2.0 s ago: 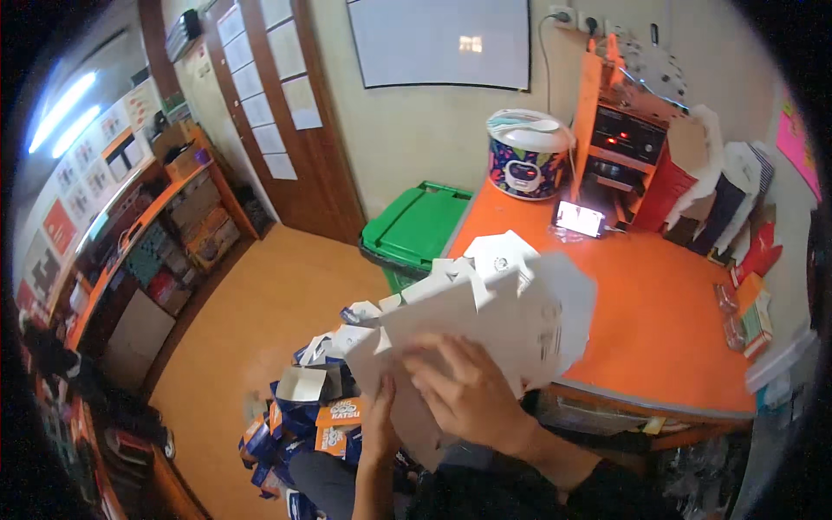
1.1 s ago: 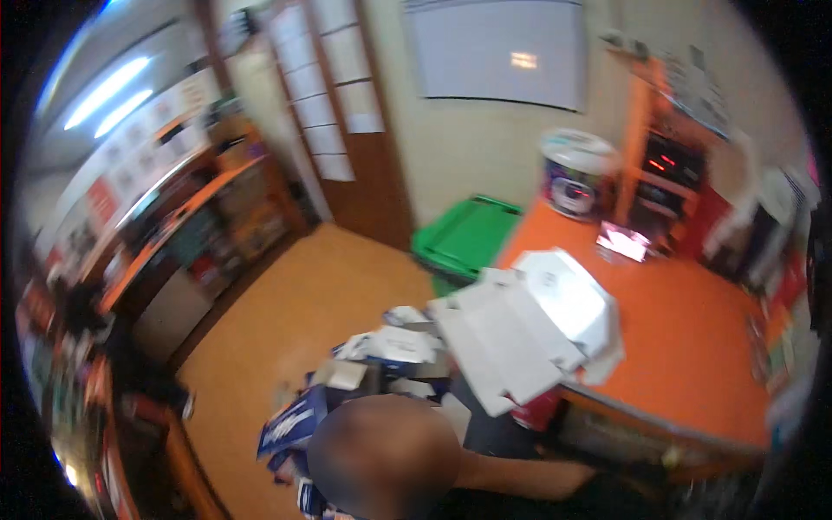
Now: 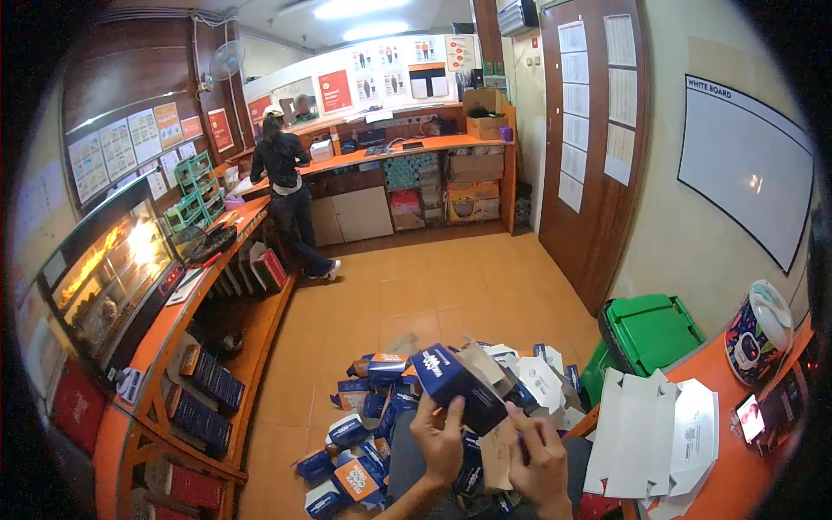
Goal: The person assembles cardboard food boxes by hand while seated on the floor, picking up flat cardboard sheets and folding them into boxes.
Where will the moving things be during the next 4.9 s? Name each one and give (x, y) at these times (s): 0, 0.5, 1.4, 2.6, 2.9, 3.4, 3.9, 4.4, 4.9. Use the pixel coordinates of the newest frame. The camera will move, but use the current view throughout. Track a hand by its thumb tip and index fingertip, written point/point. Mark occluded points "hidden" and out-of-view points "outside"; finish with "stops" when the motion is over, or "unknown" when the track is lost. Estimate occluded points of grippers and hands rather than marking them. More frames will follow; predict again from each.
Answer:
blue and orange cardboard food box: (468, 394) (476, 391) (519, 395) (519, 405) (478, 446) (460, 396) (476, 379) (514, 409) (528, 410)
left hand: (460, 399)/(457, 387) (502, 422)/(489, 410) (507, 425)/(509, 409) (544, 471)/(553, 443) (534, 475)/(541, 451) (516, 430)/(515, 413) (515, 411)/(505, 388) (521, 435)/(520, 423) (580, 450)/(587, 439)
right hand: (515, 440)/(513, 408) (524, 449)/(523, 438) (548, 436)/(543, 424) (580, 419)/(579, 410) (546, 448)/(553, 433) (636, 438)/(640, 430) (726, 463)/(744, 449) (744, 445)/(756, 434) (596, 448)/(617, 431)

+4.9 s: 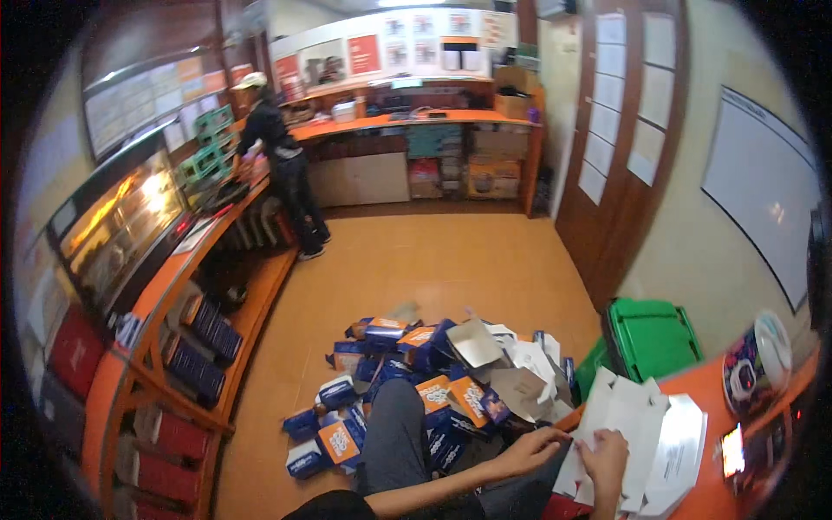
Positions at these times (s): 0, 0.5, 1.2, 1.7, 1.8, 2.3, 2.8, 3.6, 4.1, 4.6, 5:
blue and orange cardboard food box: (633, 442) (674, 417) (544, 452) (494, 465) (479, 441) (435, 392) (434, 397) (437, 381) (437, 387) (460, 376) (422, 394)
left hand: (558, 445)/(567, 435) (595, 448)/(600, 438) (484, 396)/(503, 367) (518, 438)/(510, 401) (511, 439)/(486, 407) (493, 406)/(501, 395) (485, 400)/(490, 389) (491, 404)/(488, 392) (502, 420)/(501, 395) (489, 403)/(486, 377) (497, 401)/(503, 409)
right hand: (575, 446)/(599, 433) (669, 474)/(672, 464) (538, 440)/(529, 421) (520, 433)/(514, 415) (536, 420)/(540, 401) (510, 423)/(513, 417) (501, 422)/(502, 415) (511, 418)/(514, 408) (506, 418)/(523, 397) (530, 417)/(527, 397) (526, 425)/(515, 406)

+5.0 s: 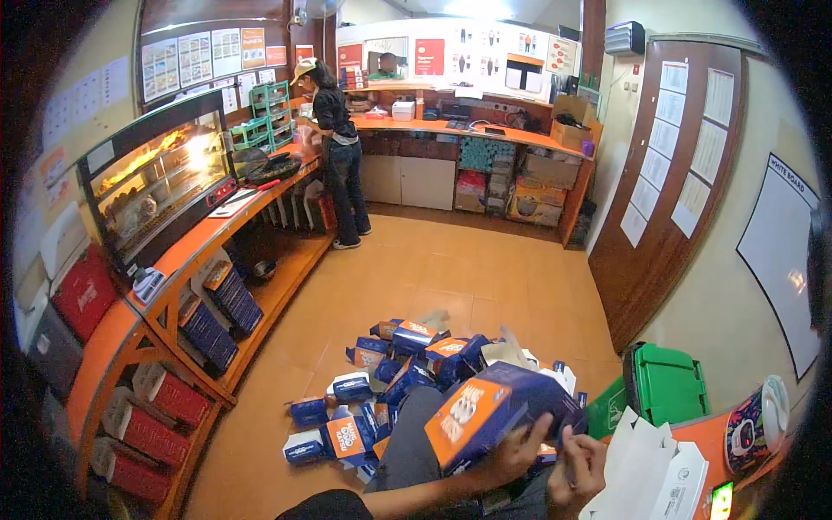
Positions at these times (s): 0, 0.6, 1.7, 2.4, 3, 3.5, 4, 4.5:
blue and orange cardboard food box: (501, 409) (539, 388) (530, 406) (560, 389) stops
blue and orange cardboard food box: (653, 471) (653, 471) (653, 471) (647, 474) (694, 481) (576, 486) (581, 442) (511, 402)
left hand: (550, 424)/(550, 433) (552, 467)/(563, 447) (532, 482)/(552, 461) (525, 456)/(536, 450) (615, 486)/(629, 465) (592, 447)/(595, 447) (574, 448)/(561, 421) (540, 422)/(549, 413)
right hand: (575, 449)/(573, 431) (570, 435)/(594, 418) (580, 433)/(595, 413) (612, 461)/(626, 463) (681, 494)/(684, 492) (627, 468)/(631, 452) (593, 442)/(604, 429) (556, 438)/(560, 435)

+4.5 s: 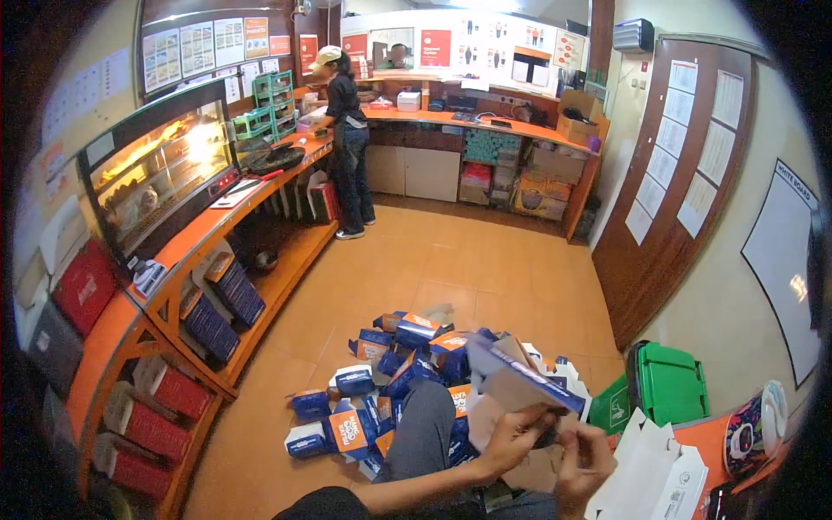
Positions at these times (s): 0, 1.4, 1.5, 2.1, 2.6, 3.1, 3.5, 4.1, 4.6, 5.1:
blue and orange cardboard food box: (523, 403) (533, 392) (524, 434) (488, 439) (497, 410) (495, 424) (478, 447) (523, 393) (522, 361) (522, 361)
blue and orange cardboard food box: (653, 471) (653, 471) (653, 471) (653, 471) (653, 471) (653, 471) (653, 471) (653, 471) (663, 483) (682, 492)
left hand: (547, 421)/(556, 412) (546, 473)/(560, 462) (538, 471)/(557, 456) (537, 428)/(531, 424) (542, 436)/(535, 445) (526, 464)/(530, 449) (516, 477)/(514, 466) (533, 434)/(541, 416) (587, 473)/(601, 461) (619, 444)/(622, 446)
right hand: (564, 438)/(568, 435) (571, 428)/(610, 394) (604, 424)/(627, 397) (582, 434)/(590, 413) (551, 439)/(558, 430) (570, 439)/(579, 427) (548, 448)/(555, 447) (604, 466)/(617, 466) (605, 470)/(612, 467) (575, 516)/(587, 499)

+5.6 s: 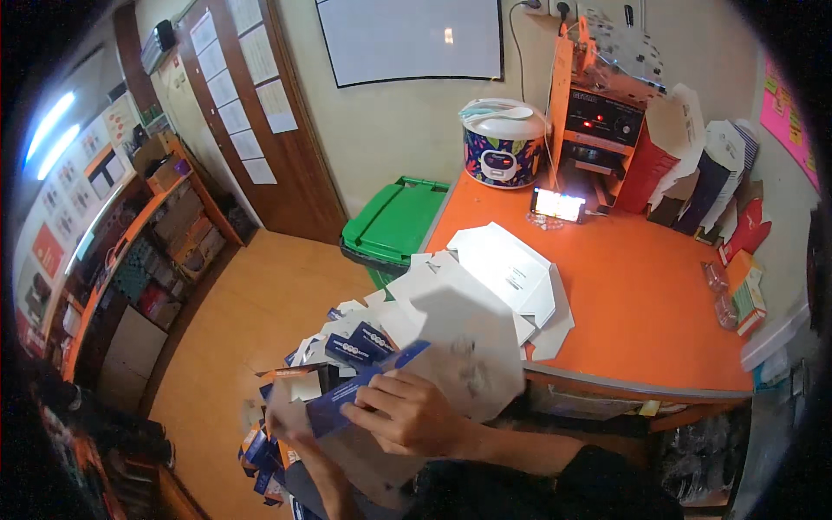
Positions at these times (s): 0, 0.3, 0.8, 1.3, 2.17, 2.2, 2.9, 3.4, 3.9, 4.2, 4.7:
blue and orange cardboard food box: (403, 383) (386, 416) (276, 448) (266, 440) (281, 429) (283, 427) (320, 480) (291, 449) (309, 445) (333, 448) (300, 394)
left hand: (280, 433)/(297, 403) (310, 457)/(294, 436) (322, 438)/(318, 420) (276, 446)/(268, 437) (374, 436)/(357, 424) (383, 441)/(370, 430) (321, 432)/(322, 428) (327, 430)/(339, 433) (369, 439)/(354, 418) (381, 444)/(368, 428) (335, 420)/(315, 411)
right hand: (372, 419)/(355, 407) (340, 427)/(316, 409) (330, 442)/(318, 429) (332, 437)/(303, 420) (313, 434)/(295, 407) (310, 428)/(295, 402) (339, 413)/(319, 402) (335, 430)/(319, 420) (339, 419)/(326, 406) (336, 427)/(341, 419) (330, 385)/(321, 363)

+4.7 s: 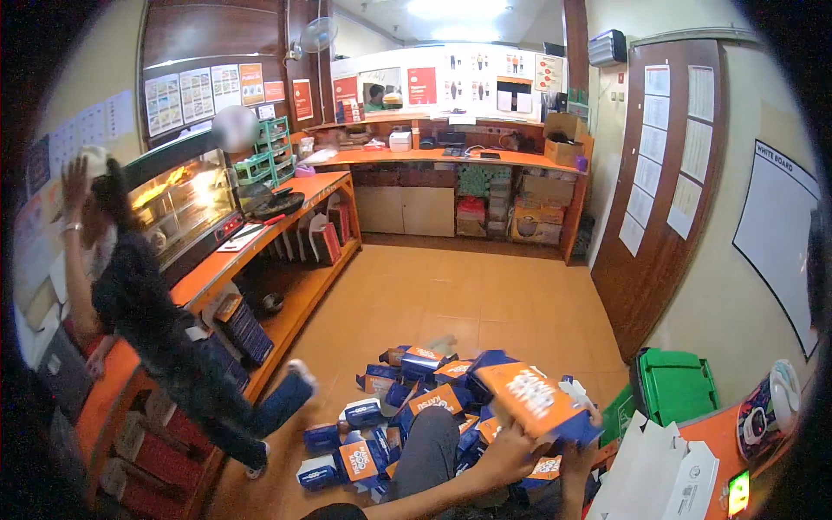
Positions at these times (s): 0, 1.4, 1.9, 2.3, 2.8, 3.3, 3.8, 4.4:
blue and orange cardboard food box: (536, 400) (545, 432) (545, 432) (545, 432) hidden hidden hidden hidden
blue and orange cardboard food box: (657, 474) hidden (725, 437) (672, 427) (559, 438) (448, 394) (404, 387) (416, 377)
left hand: (545, 444)/(545, 424) (461, 493)/(420, 460) (461, 479)/(425, 451) (575, 456)/(590, 411) (513, 405)/(527, 396) (542, 440)/(524, 407) (502, 405)/(505, 391) (490, 400)/(492, 387)
right hand: (572, 426)/(583, 409) (622, 444)/(631, 445) (694, 477)/(700, 471) (592, 480)/(606, 459) (575, 434)/(575, 422) (572, 400)/(588, 394) (515, 417)/(513, 406) (499, 413)/(498, 402)

